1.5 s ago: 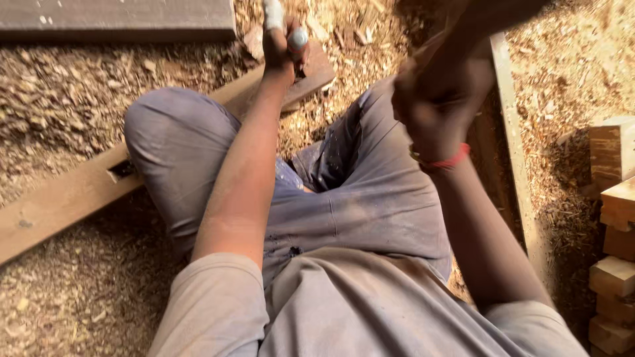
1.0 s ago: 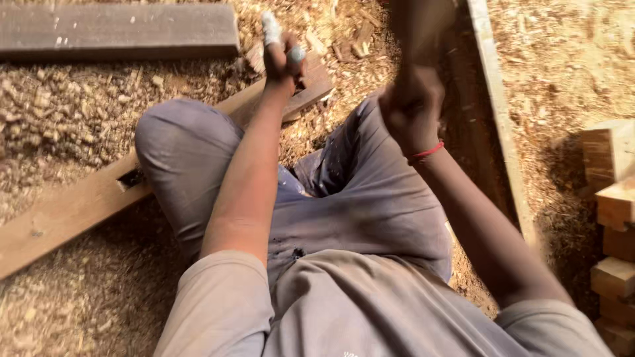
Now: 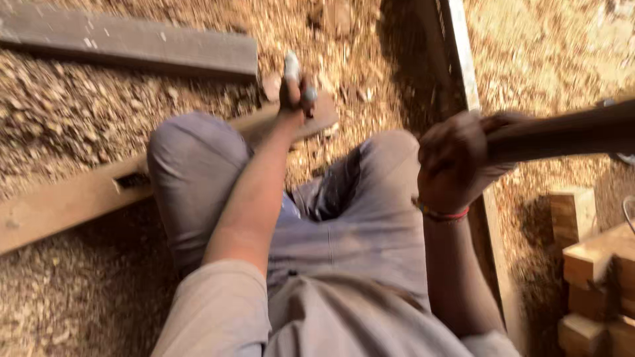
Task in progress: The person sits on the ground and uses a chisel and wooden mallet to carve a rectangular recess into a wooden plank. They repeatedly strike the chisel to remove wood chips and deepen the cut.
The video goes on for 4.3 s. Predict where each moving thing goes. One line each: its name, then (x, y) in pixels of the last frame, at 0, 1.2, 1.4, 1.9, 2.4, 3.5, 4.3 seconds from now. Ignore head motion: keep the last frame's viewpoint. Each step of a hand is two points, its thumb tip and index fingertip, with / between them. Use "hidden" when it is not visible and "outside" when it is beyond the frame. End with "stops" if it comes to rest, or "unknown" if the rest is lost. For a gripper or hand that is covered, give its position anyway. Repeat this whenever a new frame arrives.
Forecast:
chisel with red and black handle: (309, 101) (325, 75) (309, 87) (293, 99) (323, 116) (324, 119) (318, 119)
wooden mallet: (566, 135) (415, 131) (411, 132) (406, 126) (460, 118) (379, 144) (534, 183)
left hand: (286, 68)/(303, 83) (317, 49)/(324, 60) (304, 54)/(316, 76) (281, 72)/(293, 93) (311, 91)/(322, 109) (304, 78)/(325, 97) (307, 85)/(316, 102)
right hand: (451, 138)/(453, 143) (397, 186)/(396, 193) (396, 184)/(400, 188) (397, 177)/(395, 184) (403, 167)/(413, 169) (363, 199)/(366, 191) (416, 169)/(421, 164)

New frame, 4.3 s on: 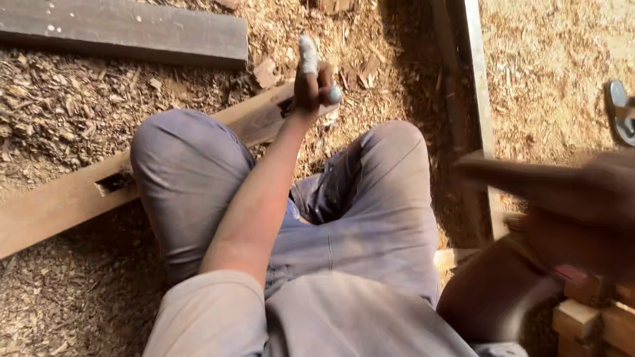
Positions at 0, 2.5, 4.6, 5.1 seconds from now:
chisel with red and black handle: (326, 96) (314, 75) hidden hidden
wooden mallet: (566, 186) (458, 135) (404, 104) (392, 115)
left hand: (317, 58)/(325, 77) (332, 58)/(329, 72) unknown
right hand: (435, 162)/(440, 156) (432, 163)/(433, 169) (365, 120)/(379, 113) (382, 107)/(385, 106)

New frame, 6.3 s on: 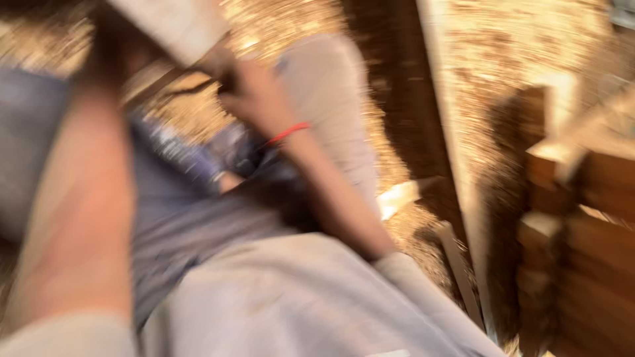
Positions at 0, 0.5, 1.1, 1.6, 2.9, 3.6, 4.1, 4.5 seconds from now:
chisel with red and black handle: hidden hidden (105, 10) (166, 24) (146, 36) (136, 22) (162, 34) (157, 14)
wooden mallet: (179, 30) (194, 35) (266, 35) (253, 30) (252, 58) (268, 35) (212, 29) outside
left hand: (155, 49)/(167, 60) (145, 10)/(165, 29) outside/(123, 7) outside/(175, 20) outside/(134, 20) outside/(138, 6) outside/(155, 9) outside/(162, 4)
right hand: (208, 96)/(211, 77) (235, 121)/(244, 85) (261, 83)/(267, 82) (248, 70)/(255, 66) (247, 112)/(257, 100) (259, 83)/(267, 49) (234, 89)/(237, 39) (262, 51)/(268, 55)

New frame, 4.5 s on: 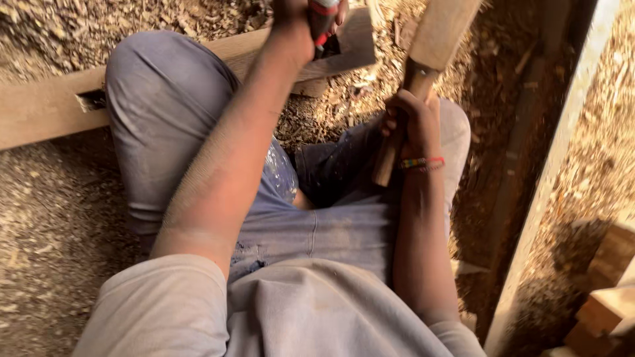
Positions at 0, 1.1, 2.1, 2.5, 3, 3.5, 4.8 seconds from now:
chisel with red and black handle: (320, 24) (335, 21) (336, 25) (340, 34) (341, 46) (332, 59) (358, 21)
wooden mallet: (429, 58) (417, 48) (484, 27) (432, 48) (426, 47) (334, 40) (521, 60)
left hand: outside/(328, 18) outside/(347, 11) outside/(344, 15) outside/(341, 12) outside/(333, 36) outside/(352, 18) outside/(362, 18)
right hand: (393, 96)/(396, 101) (398, 85)/(403, 90) (438, 62)/(446, 46) (385, 94)/(392, 48) (367, 99)/(379, 64) (365, 121)/(373, 91) (453, 71)/(457, 45)

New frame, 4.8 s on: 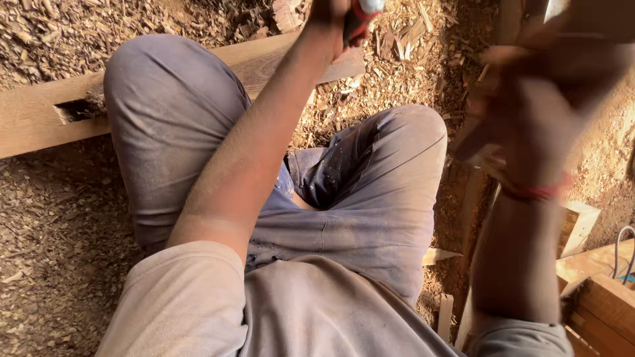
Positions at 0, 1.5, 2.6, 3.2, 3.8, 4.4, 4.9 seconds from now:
chisel with red and black handle: (362, 18) (359, 25) (336, 46) (307, 35) (348, 12) (371, 23) (338, 30)
wooden mallet: (575, 45) (494, 36) (426, 48) (441, 41) (427, 36) (426, 32) (479, 41)
left hand: outside/(365, 15) outside/(365, 6) (338, 0)/(345, 25) outside/(300, 8) outside/(357, 13) outside/(368, 9) (340, 2)/(349, 24)
right hand: (508, 54)/(512, 31) (426, 87)/(451, 65) (393, 90)/(410, 89) (431, 77)/(428, 78) (424, 72)/(419, 73) (418, 73)/(416, 77) (443, 86)/(458, 67)

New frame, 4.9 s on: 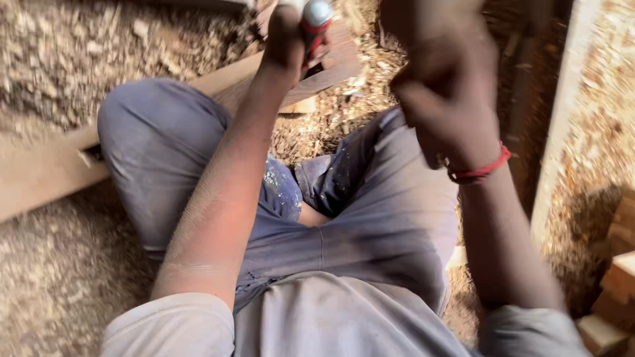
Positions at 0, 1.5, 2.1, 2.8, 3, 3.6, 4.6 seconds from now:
chisel with red and black handle: (313, 32) (326, 42) (335, 46) (331, 22) (337, 27) (350, 21) (288, 5)
wooden mallet: (432, 30) (480, 40) (435, 22) (434, 18) outside (509, 39) (438, 82)
left hand: (309, 3)/(323, 23) (308, 15)/(320, 16) outside outside/(335, 7) outside/(341, 13) outside/(356, 5) outside
right hand: (401, 86)/(413, 63) (401, 124)/(408, 118) (407, 81)/(410, 81) (420, 67)/(413, 76) (415, 78)/(421, 77) (410, 76)/(426, 64) (407, 165)/(416, 147)

